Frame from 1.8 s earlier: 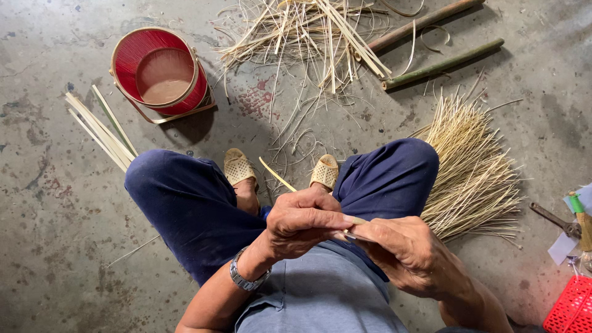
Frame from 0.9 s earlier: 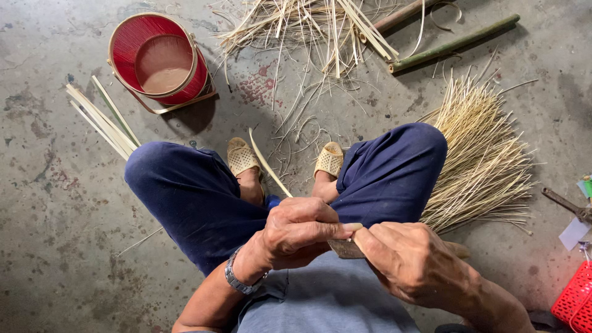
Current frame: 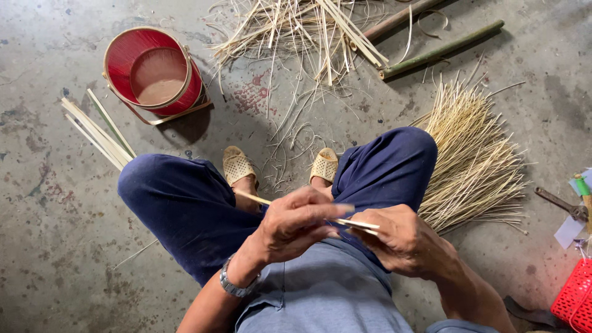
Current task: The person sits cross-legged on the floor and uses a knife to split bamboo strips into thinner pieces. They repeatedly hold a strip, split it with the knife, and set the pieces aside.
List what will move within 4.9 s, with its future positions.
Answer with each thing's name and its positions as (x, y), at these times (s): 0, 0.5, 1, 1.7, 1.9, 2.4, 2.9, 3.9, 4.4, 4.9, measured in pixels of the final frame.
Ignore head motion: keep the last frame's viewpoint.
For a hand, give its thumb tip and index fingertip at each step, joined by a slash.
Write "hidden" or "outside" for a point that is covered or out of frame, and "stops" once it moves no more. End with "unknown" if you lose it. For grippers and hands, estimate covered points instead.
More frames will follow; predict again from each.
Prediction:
dark splitting knife: (361, 228) (356, 219) (382, 209) (381, 207) (361, 213) (386, 204) (352, 205) (349, 198) (340, 205) (381, 189)
long pale bamboo strip: (301, 210) (331, 215) (357, 208) (412, 206) (417, 213) (414, 202) (421, 203) (442, 179) (450, 189) (453, 101)
left hand: (333, 232)/(337, 209) (331, 218)/(334, 207) (320, 213)/(318, 198) (310, 212)/(309, 197) (325, 215)/(323, 203) (303, 209)/(304, 194) (331, 209)/(331, 194) (313, 205)/(317, 196) (318, 208)/(318, 203) (320, 199)/(320, 196)
right hand: (355, 237)/(350, 224) (349, 230)/(344, 222) (369, 220)/(363, 213) (369, 217)/(365, 210) (354, 221)/(349, 215) (373, 211)/(363, 203) (346, 215)/(336, 203) (341, 209)/(331, 203) (327, 211)/(314, 200) (364, 173)/(364, 169)

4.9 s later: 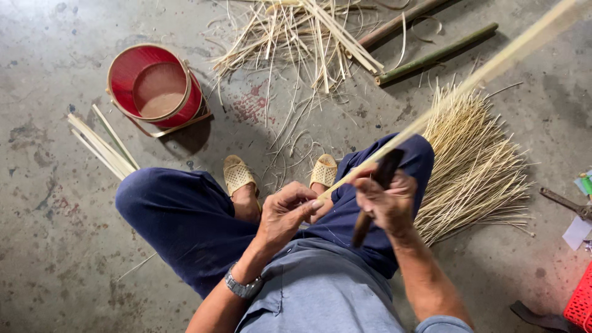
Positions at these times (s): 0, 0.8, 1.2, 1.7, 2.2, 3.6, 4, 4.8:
dark splitting knife: (375, 192) (360, 188) (365, 175) (338, 186) (363, 181) (397, 228) (415, 224) (407, 215)
long pale bamboo strip: (444, 104) (399, 109) (369, 89) (318, 75) (376, 80) (276, 166) (281, 163) (320, 177)
thin bamboo sliver: hidden (369, 89) (325, 99) (299, 91) (259, 96) (256, 114) stops
left hand: (317, 204)/(317, 201) (317, 191)/(320, 194) (309, 162)/(314, 161) (313, 149)/(314, 147) (283, 142)/(285, 142) (190, 101)/(194, 98) (170, 97)/(175, 91) (340, 199)/(341, 181)
right hand: (358, 177)/(357, 174) (342, 168)/(344, 166) (353, 155)/(342, 154) (319, 170)/(318, 169) (352, 155)/(348, 160) (377, 232)/(385, 225) (395, 232)/(400, 228) (401, 203)/(388, 195)

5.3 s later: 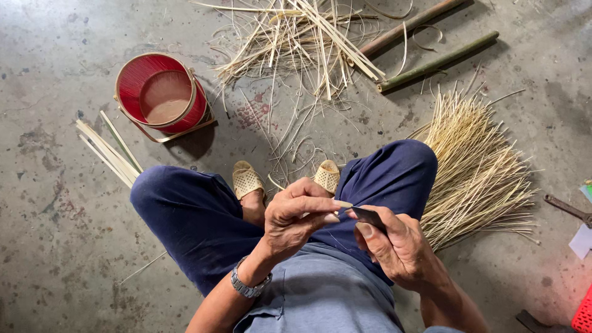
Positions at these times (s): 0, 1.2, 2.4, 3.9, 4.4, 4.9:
dark splitting knife: (373, 224) (358, 250) (355, 245) (358, 232) (368, 217) (348, 219)
long pale bamboo strip: (291, 192) (284, 200) (282, 205) (305, 218) (315, 216) (320, 214)
left hand: (337, 221)/(338, 205) (341, 249)/(342, 230) (342, 250)/(342, 226) (334, 234)/(333, 226) (328, 222)/(326, 210) (334, 223)/(335, 214)
right hand: (363, 228)/(352, 213) (361, 260)/(348, 238) (366, 257)/(359, 240) (350, 242)/(343, 233) (361, 230)/(361, 218) (346, 233)/(345, 226)

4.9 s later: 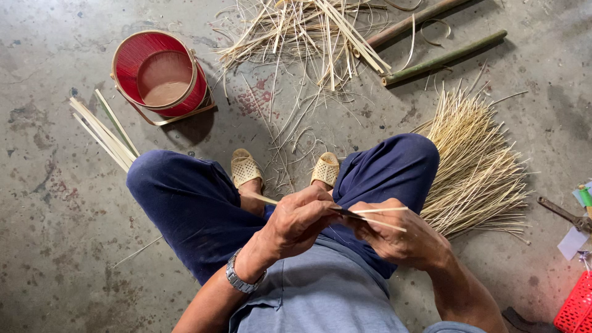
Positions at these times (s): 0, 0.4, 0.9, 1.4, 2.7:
dark splitting knife: (352, 216) (357, 203) (353, 202) (353, 199) (349, 194)
long pale bamboo strip: (324, 209) (324, 204) (327, 203) (327, 203) (342, 199)
left hand: (338, 218)/(340, 209) (337, 211)/(340, 194) (329, 209)/(327, 198) (334, 213)/(340, 196) (335, 209)/(335, 198)
right hand: (349, 229)/(348, 222) (351, 211)/(351, 205) (354, 217)/(350, 214) (353, 215)/(344, 196) (350, 210)/(349, 204)

